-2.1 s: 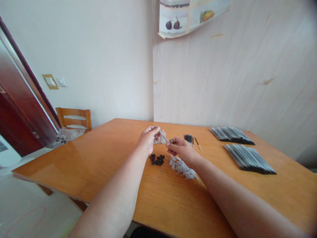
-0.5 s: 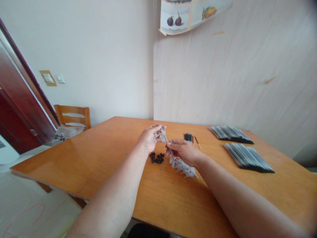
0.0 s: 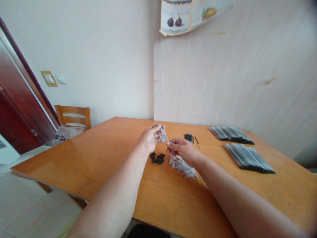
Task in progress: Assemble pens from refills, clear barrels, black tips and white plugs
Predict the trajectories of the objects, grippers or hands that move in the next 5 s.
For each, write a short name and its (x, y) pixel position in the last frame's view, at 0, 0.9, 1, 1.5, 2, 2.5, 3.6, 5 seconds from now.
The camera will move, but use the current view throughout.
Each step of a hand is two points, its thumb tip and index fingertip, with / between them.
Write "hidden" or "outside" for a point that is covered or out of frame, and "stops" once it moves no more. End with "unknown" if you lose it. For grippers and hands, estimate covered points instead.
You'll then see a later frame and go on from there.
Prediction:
clear pen with black end: (167, 139) (168, 139) (168, 138) (165, 132) (157, 129) (157, 129) (159, 130) (164, 129)
white pen plug: hidden hidden hidden hidden hidden (173, 154) (169, 141) (174, 139)
left hand: (161, 127)/(160, 127) (162, 125)/(161, 126) (162, 125)/(162, 127) (165, 128)/(165, 130) (158, 125)/(156, 127) (157, 125)/(157, 127) (158, 126)/(158, 128) (167, 128)/(166, 131)
right hand: (166, 143)/(170, 148) (170, 141)/(170, 148) (170, 141)/(170, 147) (172, 138)/(171, 143) (173, 152)/(168, 152) (175, 155)/(175, 155) (169, 143)/(171, 145) (173, 139)/(174, 142)

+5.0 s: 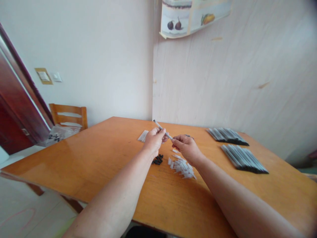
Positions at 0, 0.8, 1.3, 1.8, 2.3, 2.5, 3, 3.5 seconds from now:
clear pen with black end: (163, 130) (163, 130) (164, 130) (175, 136) (188, 147) (198, 143) (259, 151) (265, 160)
left hand: (166, 129)/(165, 132) (167, 129)/(165, 133) (167, 129)/(167, 130) (175, 139)/(176, 139) (181, 148)/(183, 144) (180, 145)/(182, 140) (179, 144)/(179, 140) (179, 144)/(178, 140)
right hand: (172, 140)/(173, 143) (172, 140)/(172, 143) (180, 134)/(180, 137) (181, 132)/(179, 135) (194, 151)/(197, 156) (210, 151)/(211, 156) (267, 158)/(264, 160) (273, 166)/(273, 169)

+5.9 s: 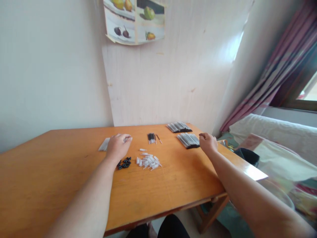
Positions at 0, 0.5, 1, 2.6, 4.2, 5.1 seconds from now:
clear pen barrel: hidden hidden hidden (122, 137) (130, 137) (135, 141)
thin black ink refill: (158, 138) (158, 138) (158, 138) hidden (162, 135) (150, 135)
left hand: (131, 138)/(131, 138) (116, 136)/(117, 136) (103, 136)/(103, 136) (116, 133)/(116, 132) (131, 138)/(132, 139) (135, 143)/(137, 143)
right hand: (202, 137)/(199, 136) (170, 138)/(170, 138) (134, 146)/(132, 146) (139, 139)/(139, 141) (160, 143)/(162, 140) (158, 131)/(161, 128)

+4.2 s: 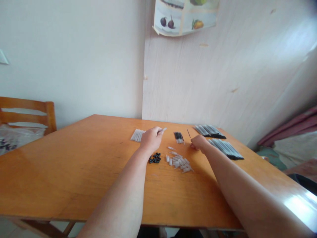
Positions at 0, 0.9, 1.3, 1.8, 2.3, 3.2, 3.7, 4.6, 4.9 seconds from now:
clear pen barrel: (161, 131) (165, 136) (166, 137) (169, 138) (164, 134) (165, 133) (167, 136) (169, 139) (169, 139)
thin black ink refill: (189, 135) (181, 133) (179, 134) (177, 136) hidden hidden hidden hidden hidden
small black pen tip: hidden hidden hidden hidden hidden (162, 156) (179, 135) (176, 137) (176, 138)
left hand: (163, 132)/(162, 134) (166, 138)/(167, 138) (167, 139)/(168, 139) (171, 141)/(172, 141) (165, 136)/(166, 135) (166, 135)/(167, 135) (169, 137)/(170, 138) (171, 140)/(172, 141) (171, 141)/(173, 141)
right hand: (187, 143)/(189, 140) (194, 131)/(197, 128) (192, 132)/(194, 129) (184, 132)/(184, 136) (173, 148)/(171, 149) (165, 157)/(164, 158) (181, 136)/(178, 138) (180, 137)/(177, 141) (179, 138)/(177, 141)

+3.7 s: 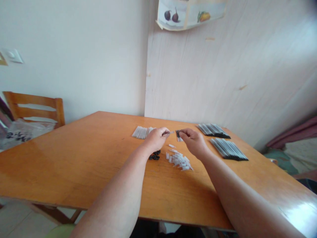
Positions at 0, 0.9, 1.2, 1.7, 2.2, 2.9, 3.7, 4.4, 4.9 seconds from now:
small black pen tip: (179, 133) (177, 134) (177, 136) (177, 137) (178, 137) (178, 135) (169, 121) (164, 123) (164, 124)
left hand: (169, 135)/(171, 135) (171, 138)/(173, 139) (171, 139)/(173, 139) (173, 139)/(175, 140) (175, 139)/(176, 142) (174, 139)/(176, 140) (172, 129)/(171, 128) (165, 122)/(166, 126) (166, 123)/(165, 126)
right hand: (181, 134)/(179, 136) (180, 135)/(178, 139) (180, 136)/(177, 139) (180, 137)/(178, 141) (179, 134)/(181, 142) (179, 136)/(180, 139) (171, 139)/(172, 142) (171, 142)/(171, 146) (171, 142)/(171, 146)

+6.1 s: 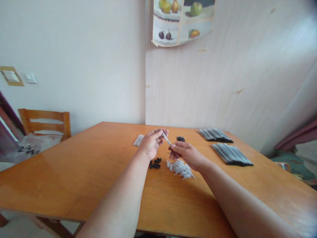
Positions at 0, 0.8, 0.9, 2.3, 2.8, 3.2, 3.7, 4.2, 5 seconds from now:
clear pen barrel: (169, 143) (171, 141) (171, 140) (162, 133) (162, 134) (161, 133) (158, 133) (158, 133) (161, 135)
small black pen tip: (162, 132) (163, 132) (164, 131) (151, 125) (152, 126) (151, 126) (147, 126) (147, 127) (150, 127)
white pen plug: hidden hidden hidden (172, 152) (172, 152) (179, 141) (181, 139) (173, 142) (172, 142)
right hand: (172, 146)/(171, 151) (171, 145)/(174, 148) (172, 144)/(175, 148) (173, 151)/(175, 153) (172, 154)/(174, 154) (179, 144)/(177, 145) (180, 139)/(182, 141) (175, 143)/(176, 144) (174, 142)/(175, 143)

